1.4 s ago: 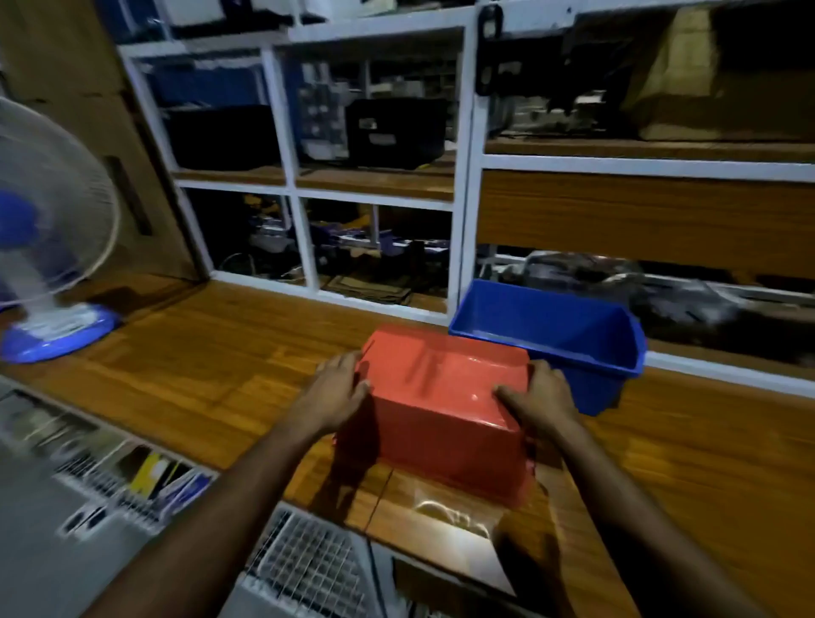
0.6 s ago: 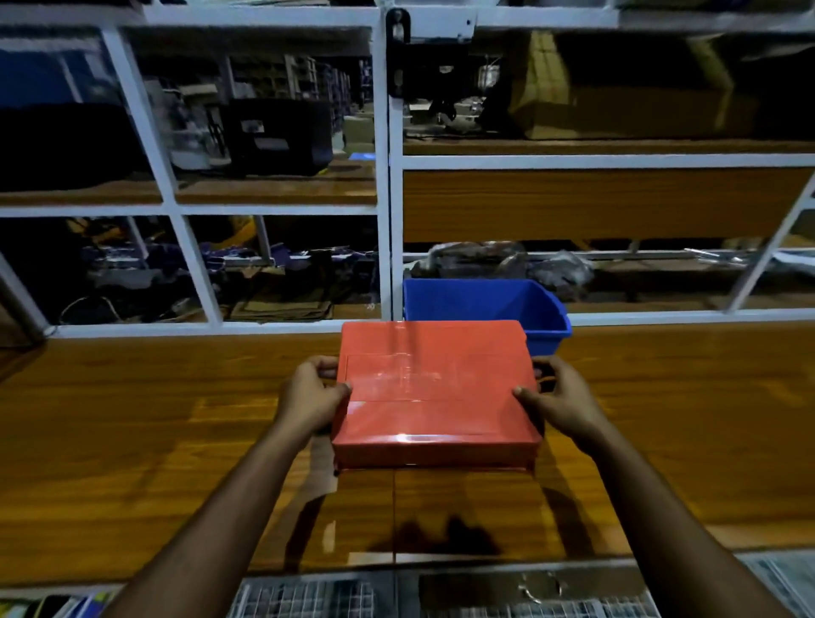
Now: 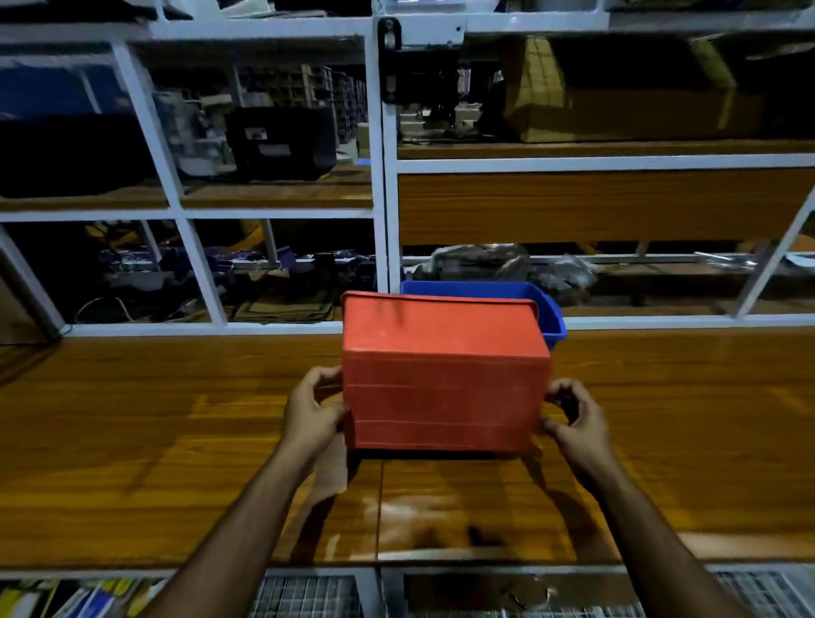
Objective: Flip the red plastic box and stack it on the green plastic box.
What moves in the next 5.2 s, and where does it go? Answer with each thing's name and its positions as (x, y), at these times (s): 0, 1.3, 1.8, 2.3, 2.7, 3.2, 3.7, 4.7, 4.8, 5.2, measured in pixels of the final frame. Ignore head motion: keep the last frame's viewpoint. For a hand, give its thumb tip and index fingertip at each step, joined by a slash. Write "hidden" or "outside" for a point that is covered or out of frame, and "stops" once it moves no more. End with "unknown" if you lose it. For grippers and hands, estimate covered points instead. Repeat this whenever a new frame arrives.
red plastic box: (444, 372) (453, 412) (454, 411) (455, 420) (453, 457) (442, 460) (458, 461) outside outside outside
left hand: (350, 401)/(350, 373) (380, 474)/(357, 404) (350, 381)/(359, 369) (429, 443)/(455, 441) (374, 464)/(403, 464) (352, 421)/(373, 422) (379, 417)/(396, 409) outside outside outside
right hand: (536, 425)/(539, 401) (535, 480)/(545, 433) (574, 387)/(566, 373) (557, 406)/(553, 399) (514, 408)/(501, 391) (502, 419)/(507, 430) (522, 426)/(531, 434) unknown

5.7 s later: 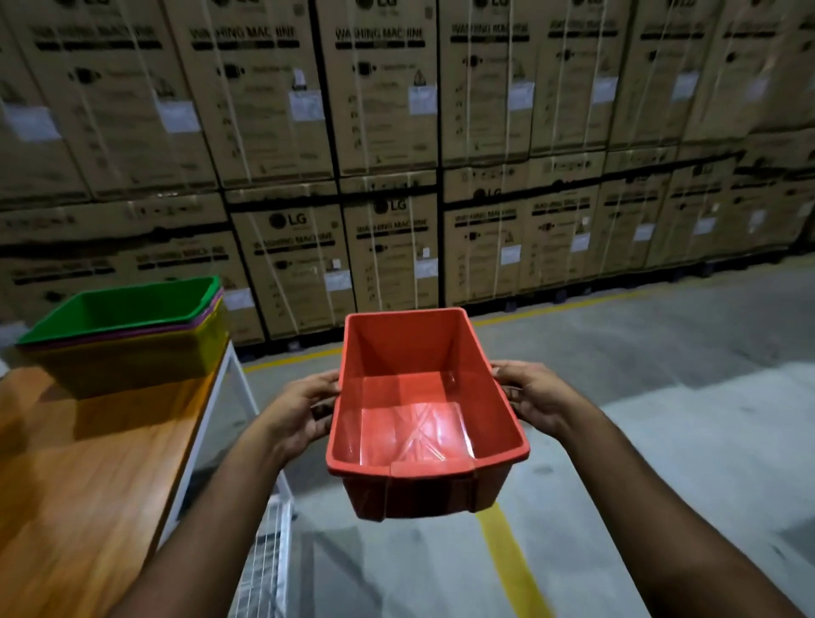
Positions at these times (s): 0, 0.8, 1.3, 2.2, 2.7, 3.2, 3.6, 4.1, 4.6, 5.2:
red plastic box: (422, 414) (264, 242) (158, 241) (153, 252) (161, 273) (168, 287) (168, 286) stops
left hand: (340, 394)/(357, 376) (201, 228)/(204, 224) (80, 246)/(83, 235) (95, 272)/(82, 266) (116, 302)/(102, 303) (126, 319)/(118, 317) (127, 317)/(120, 312) (128, 318)/(120, 316) (127, 308)/(104, 308) (119, 447)/(49, 468)
right hand: (491, 377)/(475, 371) (301, 212)/(294, 212) (169, 216)/(162, 220) (135, 238)/(121, 245) (150, 262)/(140, 269) (159, 279)/(156, 284) (157, 279)/(154, 283) (156, 279)/(153, 283) (147, 267)/(137, 269) (114, 394)/(61, 403)

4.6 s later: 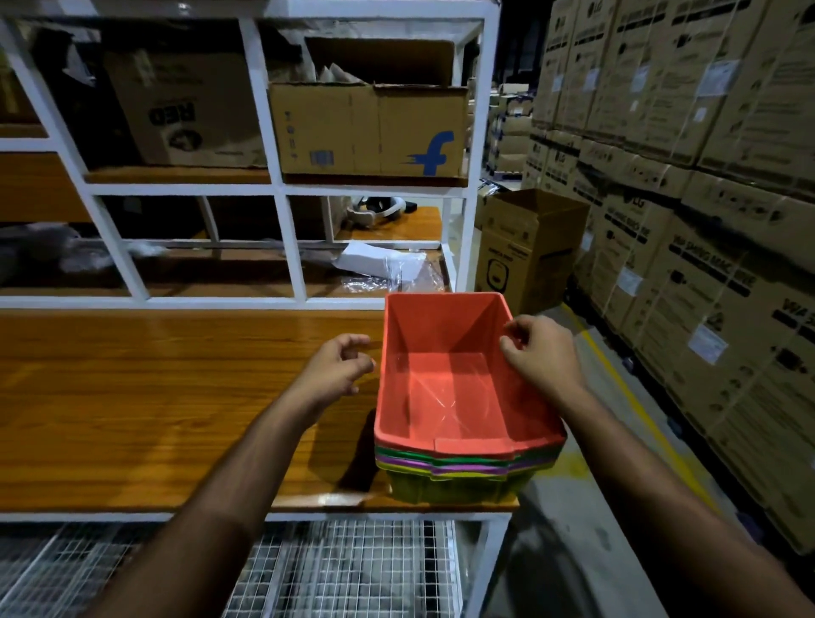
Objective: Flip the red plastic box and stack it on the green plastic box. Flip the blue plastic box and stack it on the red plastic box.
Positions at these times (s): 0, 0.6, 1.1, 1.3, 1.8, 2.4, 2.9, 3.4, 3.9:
red plastic box: (461, 380) (459, 347) stops
left hand: (371, 359)/(373, 337) (40, 454)/(29, 409) outside outside outside outside outside outside outside
right hand: (504, 337)/(505, 329) (150, 416)/(159, 377) outside outside outside outside outside outside outside

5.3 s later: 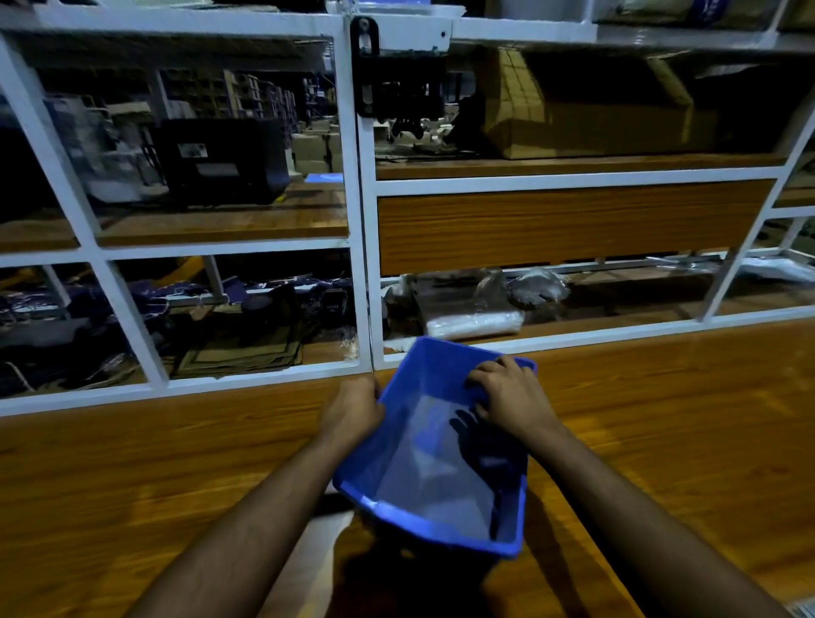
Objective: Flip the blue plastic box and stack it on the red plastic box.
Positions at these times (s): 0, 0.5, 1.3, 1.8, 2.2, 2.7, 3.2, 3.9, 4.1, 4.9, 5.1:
blue plastic box: (439, 452) (448, 427) (488, 462) outside outside hidden hidden outside outside outside outside
left hand: (379, 402)/(383, 400) (375, 398)/(385, 402) (403, 426)/(419, 406) (757, 562)/(782, 533) outside unknown
right hand: (475, 402)/(465, 375) (495, 381)/(495, 381) (561, 436)/(546, 434) outside unknown

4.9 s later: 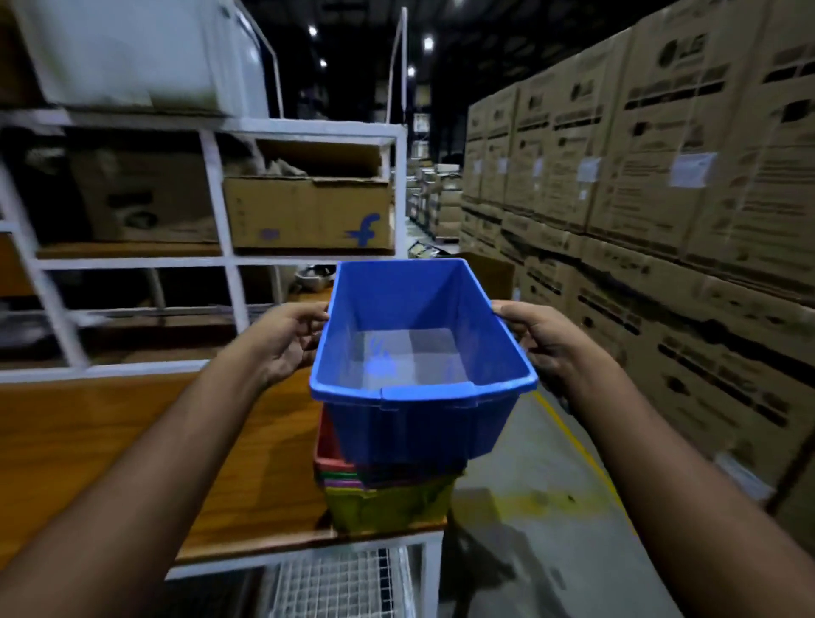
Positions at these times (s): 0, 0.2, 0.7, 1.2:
blue plastic box: (418, 358) (400, 349) (389, 372) (390, 400)
left hand: (329, 321)/(346, 308) (320, 315)/(333, 304) (315, 346)/(329, 336) (317, 396)/(324, 382)
right hand: (493, 313)/(480, 314) (472, 309)/(459, 309) (449, 335)/(440, 336) (445, 376)/(441, 379)

